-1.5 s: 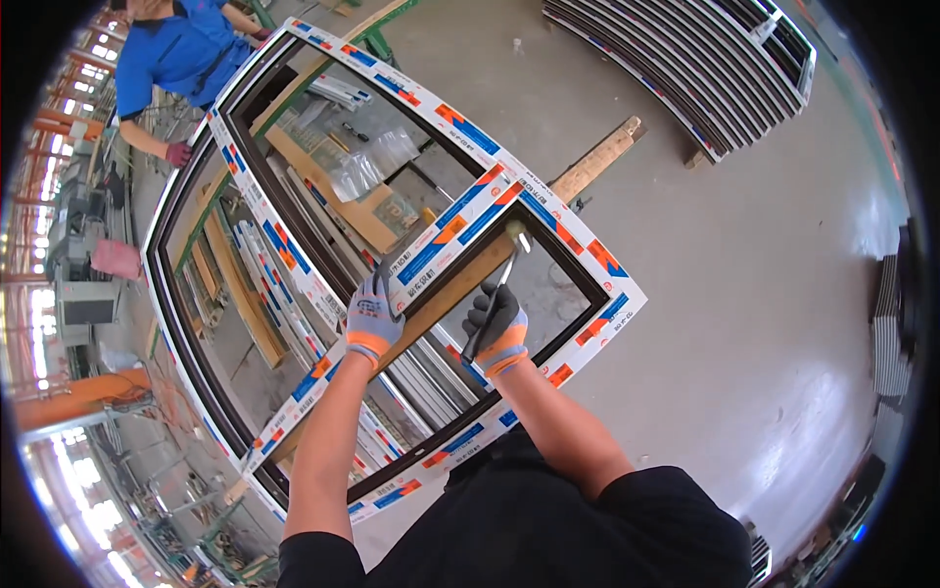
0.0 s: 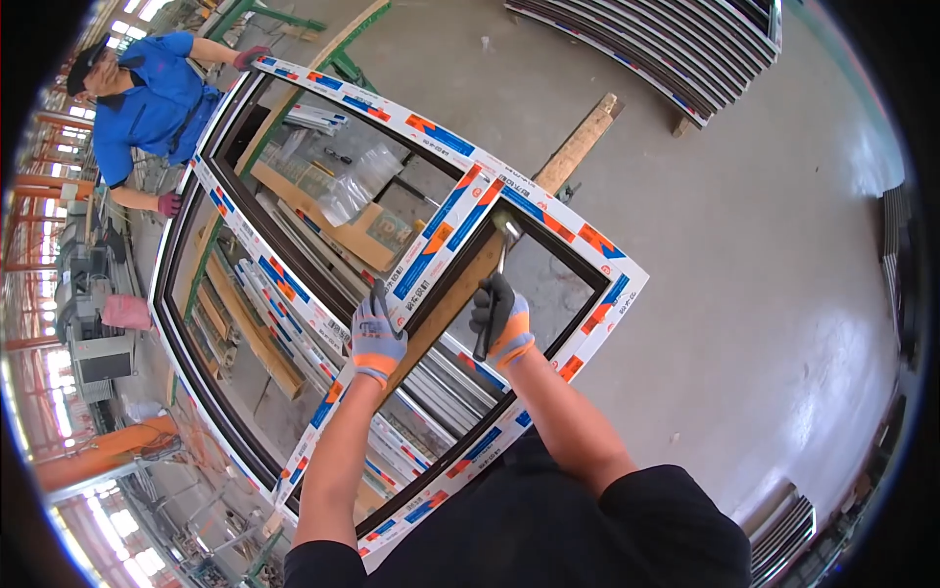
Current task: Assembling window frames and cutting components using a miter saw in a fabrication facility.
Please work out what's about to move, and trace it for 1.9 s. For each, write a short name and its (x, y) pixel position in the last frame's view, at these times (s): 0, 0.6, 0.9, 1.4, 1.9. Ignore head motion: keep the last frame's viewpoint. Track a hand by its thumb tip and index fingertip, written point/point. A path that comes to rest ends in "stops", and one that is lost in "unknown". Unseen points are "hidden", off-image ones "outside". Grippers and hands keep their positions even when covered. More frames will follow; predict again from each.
small hammer with black grip: (495, 287) (502, 307) (515, 312) (495, 311) (495, 311)
left hand: (403, 331)/(374, 288) (404, 326)/(376, 290) (405, 325)/(380, 293) (429, 415)/(412, 392) (412, 494)/(396, 475)
right hand: (496, 274)/(484, 284) (498, 299)/(492, 311) (498, 303)/(499, 310) (511, 307)/(521, 286) (603, 454)/(609, 456)

